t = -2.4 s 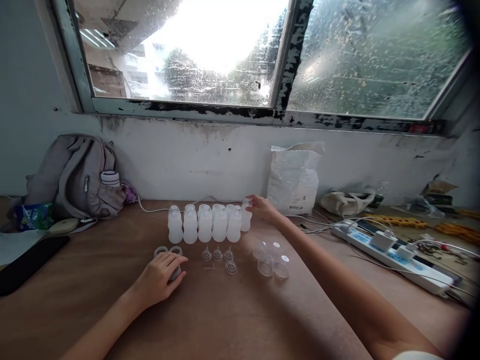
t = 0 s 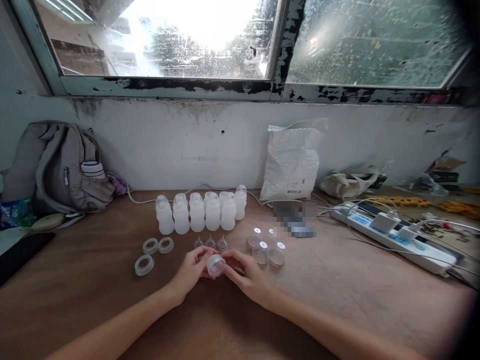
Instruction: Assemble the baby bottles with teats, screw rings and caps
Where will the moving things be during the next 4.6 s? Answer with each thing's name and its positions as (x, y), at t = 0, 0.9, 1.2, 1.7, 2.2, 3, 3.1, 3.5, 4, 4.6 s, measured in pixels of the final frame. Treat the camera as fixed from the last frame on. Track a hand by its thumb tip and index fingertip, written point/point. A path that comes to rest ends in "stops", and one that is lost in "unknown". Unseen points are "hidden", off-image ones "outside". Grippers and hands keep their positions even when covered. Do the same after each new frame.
translucent screw ring: (215, 266) (221, 261) (221, 263) (220, 268) (220, 268) (221, 271) (221, 271) (222, 276) (222, 276) (220, 268)
clear silicone teat: (217, 266) (221, 266) (221, 268) (220, 272) (220, 272) (221, 275) (221, 275) (222, 277) (222, 279) (220, 272)
left hand: (213, 249)/(218, 254) (216, 270)/(221, 260) (217, 270)/(221, 262) (216, 276)/(220, 272) (219, 273)/(218, 270) (221, 268)/(219, 272) (221, 267)/(219, 269) (222, 270)/(220, 274) (221, 270)/(219, 275) (217, 273)/(219, 271)
right hand: (223, 265)/(218, 261) (229, 272)/(223, 260) (227, 272)/(221, 261) (227, 277)/(221, 269) (225, 275)/(220, 270) (225, 270)/(219, 269) (224, 267)/(219, 267) (223, 268)/(224, 272) (223, 272)/(224, 272) (226, 276)/(224, 270)

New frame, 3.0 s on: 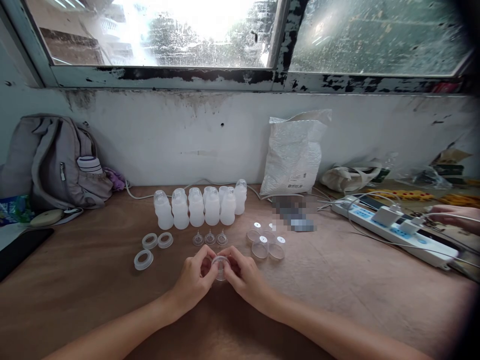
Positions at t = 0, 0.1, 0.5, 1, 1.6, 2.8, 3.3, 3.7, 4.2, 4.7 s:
translucent screw ring: (220, 266) (220, 266) (221, 271) (221, 271) (219, 263) (212, 266) (214, 260) (210, 260) (209, 256) (207, 253)
clear silicone teat: (220, 269) (220, 269) (221, 272) (221, 273) (219, 266) (219, 262) (216, 258) (210, 257) (210, 253) (207, 250)
frosted baby bottle body: hidden hidden hidden hidden hidden hidden hidden hidden (224, 192) (219, 167)
left hand: (220, 263)/(218, 266) (220, 262)/(218, 264) (221, 265)/(219, 268) (220, 265)/(218, 269) (216, 268)/(218, 265) (218, 260)/(212, 252) (218, 259)/(222, 251) (217, 259)/(217, 253) (213, 255)/(217, 247) (209, 251)/(212, 245)
right hand: (224, 265)/(218, 263) (223, 261)/(218, 262) (222, 263)/(223, 267) (222, 266)/(223, 267) (225, 270)/(223, 265) (224, 254)/(220, 251) (224, 254)/(224, 258) (226, 179)/(225, 179) (219, 190)/(222, 185) (218, 156)/(221, 153)

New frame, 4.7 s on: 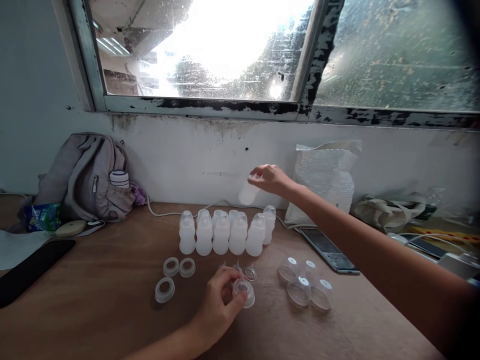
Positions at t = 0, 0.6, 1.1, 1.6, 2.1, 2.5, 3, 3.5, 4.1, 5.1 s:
translucent screw ring: (243, 294) (240, 270) (241, 286) (241, 287) (246, 287) (249, 284) (259, 274) (261, 277) (262, 278) (267, 288)
clear silicone teat: (243, 290) (235, 264) (242, 280) (243, 283) (246, 280) (251, 277) (263, 265) (266, 267) (267, 269) (273, 280)
frosted baby bottle body: (249, 191) (243, 298) (237, 308) (238, 313) (247, 310) (245, 302) (247, 310) (244, 310) (245, 312) (247, 318)
left hand: (247, 291)/(249, 284) (234, 265)/(239, 256) (241, 286)/(248, 271) (236, 285)/(244, 271) (244, 290)/(250, 272) (264, 323)/(244, 273) (263, 312)/(258, 305) (259, 310)/(259, 308) (259, 313)/(258, 311) (262, 323)/(261, 317)
right hand: (250, 180)/(251, 178) (248, 288)/(245, 265) (239, 326)/(236, 296) (240, 326)/(234, 292) (259, 288)/(255, 280) (261, 280)/(259, 279) (266, 256)/(261, 258) (274, 264)/(269, 266) (274, 265)/(269, 267) (274, 271)/(294, 279)

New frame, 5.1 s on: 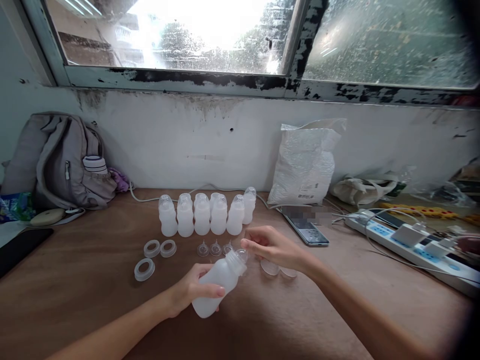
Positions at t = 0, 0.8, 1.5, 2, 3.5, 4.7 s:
translucent screw ring: (235, 262) (232, 256) (228, 254) hidden (224, 253) (226, 266)
clear silicone teat: (241, 255) (237, 247) (231, 245) hidden (229, 245) (234, 262)
frosted baby bottle body: (215, 288) (215, 291) (219, 288) (222, 280) (206, 277) (204, 280)
clear dome bottle cap: (265, 244) (265, 244) (265, 244) (265, 244) (233, 240) (235, 263)
left hand: (226, 292)/(229, 287) (223, 284)/(231, 286) (233, 297)/(233, 276) (235, 282)/(235, 276) (216, 274)/(210, 258) (214, 280)/(217, 263)
right hand: (242, 247)/(260, 253) (240, 245)/(224, 244) (224, 254)/(213, 240) (216, 237)/(216, 237) (233, 230)/(236, 240) (222, 235)/(222, 257)

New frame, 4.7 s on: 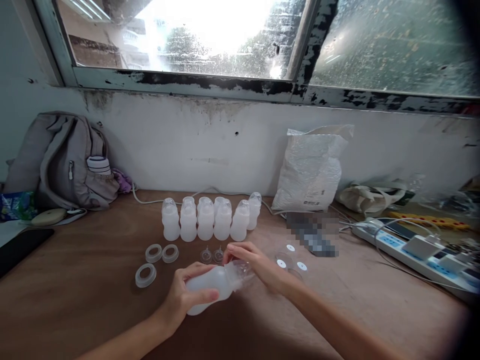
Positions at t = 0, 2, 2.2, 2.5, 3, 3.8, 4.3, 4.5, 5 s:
translucent screw ring: (232, 276) hidden (254, 295) (248, 231) (238, 180) (237, 198) stops
clear silicone teat: (241, 272) hidden (269, 287) (261, 224) (242, 173) hidden hidden hidden hidden
frosted baby bottle body: (209, 290) hidden (225, 301) (219, 253) (232, 194) (234, 208) (237, 205) stops
clear dome bottle cap: (242, 273) hidden (271, 289) (261, 223) (242, 173) (239, 191) stops
translucent screw ring: (145, 275) (145, 275) (145, 275) (145, 275) (144, 273) (186, 274) (216, 271) (214, 276) (222, 277)

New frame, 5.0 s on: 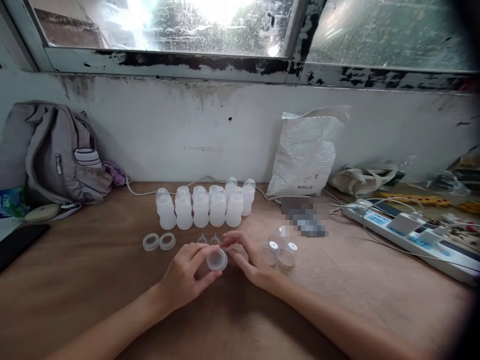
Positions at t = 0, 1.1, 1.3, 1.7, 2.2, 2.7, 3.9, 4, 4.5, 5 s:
translucent screw ring: (217, 260) (218, 261) (210, 254) (213, 263) (214, 264) (214, 264) (215, 271) (215, 272) (215, 275) (213, 267)
clear silicone teat: (225, 249) (218, 261) (210, 253) (213, 266) (214, 267) (214, 268) (214, 273) (214, 274) (214, 277) (213, 268)
left hand: (215, 272)/(218, 250) (214, 261)/(217, 256) (209, 251)/(209, 251) (212, 267)/(213, 260) (212, 268)/(214, 262) (211, 267)/(214, 260) (214, 266)/(214, 267) (214, 267)/(213, 268) (215, 267)/(214, 272) (214, 260)/(212, 265)
right hand: (232, 251)/(225, 239) (224, 244)/(223, 245) (219, 255)/(217, 245) (221, 264)/(214, 259) (220, 271)/(217, 262) (221, 267)/(217, 261) (218, 266)/(218, 265) (217, 268)/(217, 266) (217, 268)/(216, 270) (215, 259)/(214, 263)

